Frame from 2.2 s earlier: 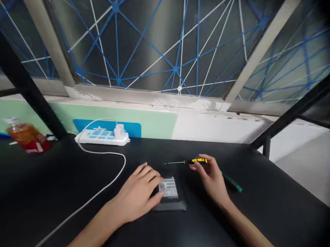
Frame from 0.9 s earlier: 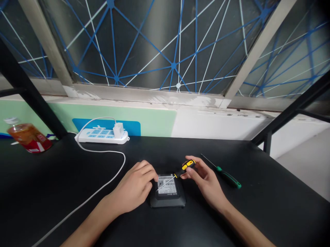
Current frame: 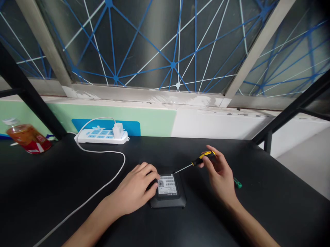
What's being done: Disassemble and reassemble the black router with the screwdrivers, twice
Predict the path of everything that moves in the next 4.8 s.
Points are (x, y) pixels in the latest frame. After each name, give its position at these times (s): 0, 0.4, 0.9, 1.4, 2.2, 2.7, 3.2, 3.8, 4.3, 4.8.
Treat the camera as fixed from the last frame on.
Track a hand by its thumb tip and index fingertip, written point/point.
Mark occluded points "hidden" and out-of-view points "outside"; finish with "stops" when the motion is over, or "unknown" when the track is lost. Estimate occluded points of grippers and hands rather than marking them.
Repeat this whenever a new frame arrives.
yellow and black screwdriver: (197, 162) (196, 162) (190, 156) (193, 161) (193, 162) (194, 162) (194, 161) (195, 160) (198, 165) (194, 170)
left hand: (156, 182)/(161, 182) (161, 211)/(161, 172) (159, 213)/(162, 172) (158, 214)/(161, 171) (158, 214)/(161, 171) (159, 214)/(161, 171) (158, 214)/(160, 171) (159, 214)/(161, 171) (159, 211)/(162, 171) (159, 208)/(161, 169)
right hand: (205, 157)/(207, 146) (203, 160)/(208, 146) (198, 154)/(200, 138) (204, 159)/(206, 145) (204, 160)/(209, 143) (207, 160)/(213, 142) (206, 160)/(208, 144) (204, 160)/(211, 142) (204, 160)/(211, 145) (197, 162)/(201, 147)

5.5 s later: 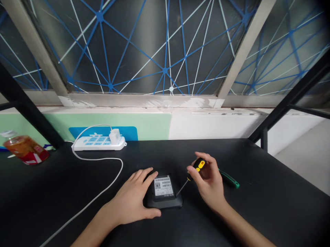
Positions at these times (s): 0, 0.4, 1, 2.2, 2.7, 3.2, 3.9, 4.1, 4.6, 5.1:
yellow and black screwdriver: (191, 176) (190, 173) (191, 174) (190, 173) (191, 172) (193, 170) (180, 176) stops
right hand: (190, 167)/(195, 154) (198, 163)/(199, 147) (192, 164)/(196, 151) (199, 163)/(196, 148) (193, 162)/(198, 146) (197, 161)/(201, 145) (185, 170)/(188, 158) (189, 170)/(188, 154) (191, 170)/(191, 151) (190, 170)/(189, 153)

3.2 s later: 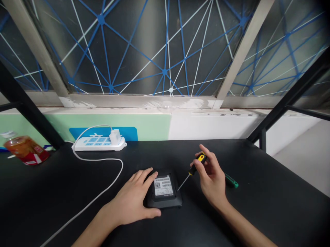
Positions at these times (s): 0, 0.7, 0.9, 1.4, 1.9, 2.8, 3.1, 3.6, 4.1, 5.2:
black router with white label: (164, 189) (171, 191) stops
yellow and black screwdriver: (193, 170) (179, 176) (178, 174) (179, 174) (178, 174) (179, 175) (181, 176) (180, 176) (188, 168) (192, 160)
left hand: (157, 215)/(158, 174) (165, 216)/(162, 171) (165, 216)/(162, 172) (164, 217)/(162, 172) (164, 217)/(162, 172) (164, 216)/(163, 173) (163, 217)/(162, 174) (164, 216)/(163, 173) (164, 217)/(162, 174) (162, 219)/(162, 175)
right hand: (196, 161)/(200, 146) (185, 170)/(187, 158) (188, 170)/(188, 154) (190, 170)/(190, 151) (190, 170)/(188, 153) (191, 171)/(188, 153) (189, 171)/(184, 160) (186, 172)/(184, 156) (194, 163)/(200, 148) (200, 156)/(203, 143)

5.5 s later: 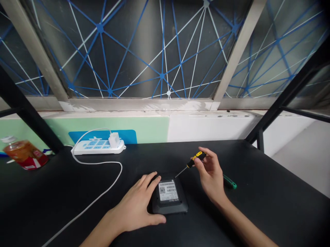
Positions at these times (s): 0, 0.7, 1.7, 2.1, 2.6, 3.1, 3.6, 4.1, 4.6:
yellow and black screwdriver: (191, 164) (191, 163) (190, 163) (191, 163) (191, 163) (192, 169) (189, 172) stops
right hand: (196, 158)/(199, 148) (201, 157)/(199, 148) (202, 158)/(199, 149) (202, 157)/(200, 148) (196, 159)/(200, 148) (197, 160)/(200, 148) (196, 164)/(195, 153) stops

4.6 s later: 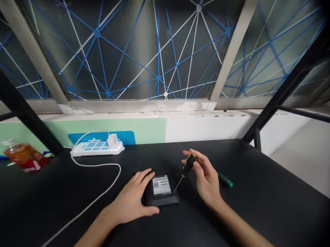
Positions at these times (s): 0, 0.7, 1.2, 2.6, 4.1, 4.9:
yellow and black screwdriver: (186, 171) (186, 172) (185, 171) (174, 176) stops
right hand: (195, 161)/(191, 151) (191, 163)/(191, 154) (191, 162)/(190, 152) (179, 173)/(183, 161) (181, 170)/(180, 159) (180, 170)/(180, 159)

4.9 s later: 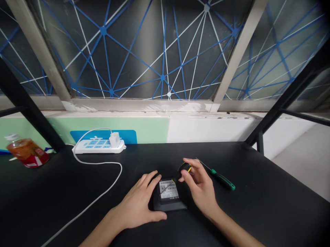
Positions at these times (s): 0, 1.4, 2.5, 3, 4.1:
yellow and black screwdriver: (177, 177) (193, 178) (203, 180) stops
green and black screwdriver: (216, 174) (216, 174) (223, 175) (215, 200) (225, 204)
right hand: (184, 171)/(183, 160) (185, 168)/(184, 161) (221, 177)/(219, 170) (220, 196)/(217, 186) (230, 201)/(224, 191)

